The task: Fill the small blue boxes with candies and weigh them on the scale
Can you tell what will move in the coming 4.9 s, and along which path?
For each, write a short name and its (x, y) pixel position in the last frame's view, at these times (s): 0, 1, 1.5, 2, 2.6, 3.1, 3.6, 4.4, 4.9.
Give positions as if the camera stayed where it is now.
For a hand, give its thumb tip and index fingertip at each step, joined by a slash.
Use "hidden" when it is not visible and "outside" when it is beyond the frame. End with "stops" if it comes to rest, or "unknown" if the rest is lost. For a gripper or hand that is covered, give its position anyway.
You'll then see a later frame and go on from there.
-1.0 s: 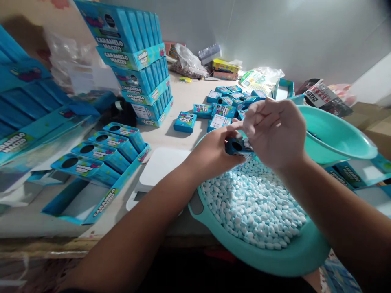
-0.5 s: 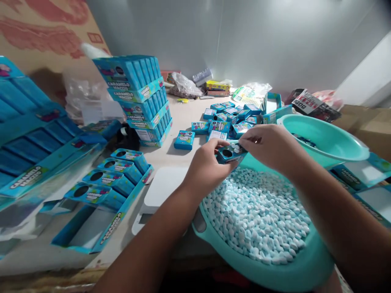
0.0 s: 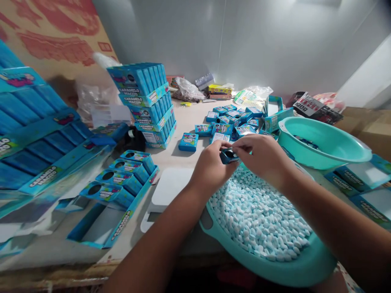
small blue candy box: (229, 155) (183, 165) stops
small blue candy box: (220, 139) (220, 139) (216, 141) (277, 105) (253, 153) (237, 147) (236, 146) (239, 145) (240, 145)
left hand: (239, 161)/(234, 148) (183, 171)/(173, 149) unknown
right hand: (235, 148)/(232, 155) (212, 144)/(215, 127) (211, 140)/(213, 136) (252, 126)/(254, 99) (243, 188)/(240, 175) (239, 191)/(236, 172) (241, 172)/(235, 166) unknown

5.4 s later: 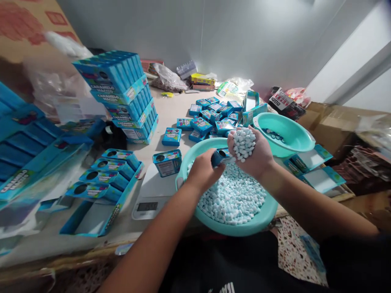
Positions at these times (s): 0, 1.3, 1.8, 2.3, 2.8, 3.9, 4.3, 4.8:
handful of blue and white candies: (244, 143) (234, 138) (234, 137) (232, 133) hidden hidden hidden hidden
left hand: (224, 165)/(222, 160) (224, 164)/(225, 154) (223, 164)/(225, 158) (224, 165)/(223, 158) (219, 159)/(217, 149) (213, 163)/(212, 150) (219, 168)/(222, 159) (219, 170)/(224, 164)
right hand: (247, 128)/(241, 128) (241, 115)/(234, 123) (240, 115)/(234, 123) (234, 120)/(223, 122) (222, 158)/(223, 163) unknown

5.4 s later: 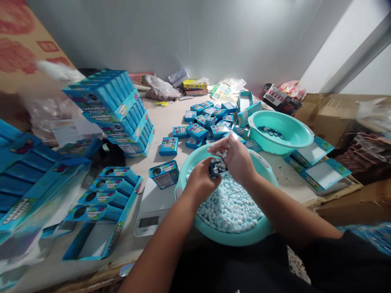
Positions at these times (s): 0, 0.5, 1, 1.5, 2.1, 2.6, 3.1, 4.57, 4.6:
small blue candy box: (164, 174) (164, 174) (164, 174) (164, 174) (164, 174) (171, 157) (129, 191) outside outside
small blue candy box: (217, 168) (213, 163) (210, 164) (207, 164) (212, 161) (214, 163) (216, 162) (212, 169) (212, 169)
left hand: (220, 175)/(220, 166) (219, 172)/(214, 155) (214, 169)/(209, 147) (213, 166)/(204, 148) (214, 171)/(209, 153) (183, 162)/(174, 149) (145, 195)/(134, 187) outside outside
right hand: (229, 131)/(215, 146) (219, 150)/(215, 153) (214, 154)/(213, 166) (210, 157)/(202, 159) (223, 143)/(215, 143) (211, 158)/(212, 150) (211, 158)/(213, 150) (207, 167)/(211, 164) (207, 167)/(211, 163)

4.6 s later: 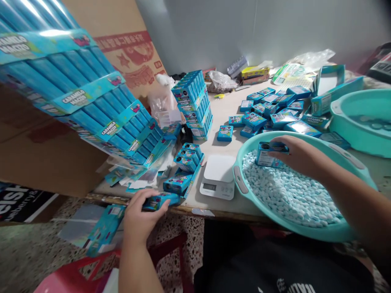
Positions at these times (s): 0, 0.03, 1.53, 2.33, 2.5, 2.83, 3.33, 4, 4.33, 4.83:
small blue candy box: (160, 202) (159, 200) (176, 176) stops
small blue candy box: (271, 155) (271, 155) (269, 154) (212, 159) stops
small blue candy box: hidden hidden hidden hidden hidden (307, 110) (289, 145) (274, 144) (266, 139) (267, 135)
left hand: (165, 198)/(159, 195) (165, 197)/(158, 195) (191, 175)/(175, 158) (218, 163)/(209, 157) (211, 168)/(194, 156) (224, 189)/(222, 185) (299, 158)/(279, 143) (281, 150)/(267, 140) (273, 146)/(260, 138) (277, 139)/(267, 132)
right hand: (265, 151)/(269, 149) (266, 151)/(269, 149) (265, 151)/(268, 146) (282, 125)/(277, 126) (285, 127)/(295, 116) (293, 127)/(309, 102) (307, 162)/(318, 129) (269, 166)/(268, 157) (260, 172)/(259, 169) (256, 162)/(249, 170)

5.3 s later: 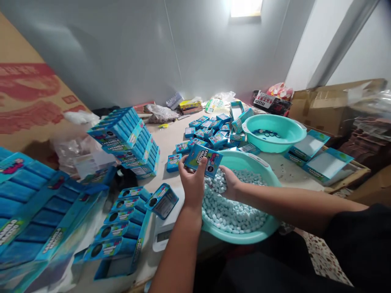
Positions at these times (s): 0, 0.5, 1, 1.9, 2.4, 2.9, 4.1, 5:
small blue candy box: (203, 160) (219, 170) (224, 188) (209, 176) (209, 178) (207, 177) (208, 177) (206, 175)
handful of blue and white candies: (217, 182) hidden hidden (212, 155) (216, 159) (216, 158) (217, 160) (212, 162)
left hand: (203, 157)/(189, 155) (217, 163)/(205, 164) (233, 189)/(222, 166) (219, 176)/(209, 164) (220, 179)/(211, 167) (217, 175)/(204, 168) (219, 176)/(213, 168) (215, 172)/(202, 161)
right hand: (214, 164)/(205, 171) (226, 158)/(220, 162) unknown

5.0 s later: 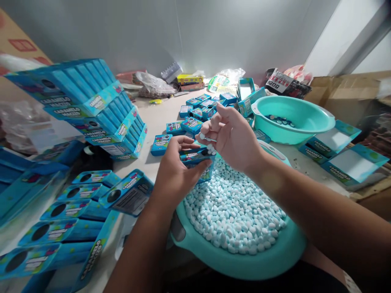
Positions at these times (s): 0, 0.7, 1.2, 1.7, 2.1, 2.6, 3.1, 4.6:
small blue candy box: (198, 164) (196, 162) (188, 159) (193, 163) (203, 161) (208, 164) (208, 164) (203, 155)
handful of blue and white candies: hidden hidden hidden hidden (229, 134) (214, 139) (218, 139) (210, 145)
left hand: (211, 161)/(193, 142) (209, 159)/(194, 141) (195, 148)/(179, 138) (202, 157)/(194, 140) (210, 167)/(205, 159) (215, 170)/(207, 157) (217, 171)/(212, 159) (208, 161)/(207, 148)
right hand: (213, 98)/(206, 125) (204, 124)/(207, 144) (207, 209)/(204, 183) (213, 204)/(215, 192) (216, 145)/(219, 147) (204, 122)/(207, 129) (216, 116)/(213, 123) (224, 110)/(202, 114)

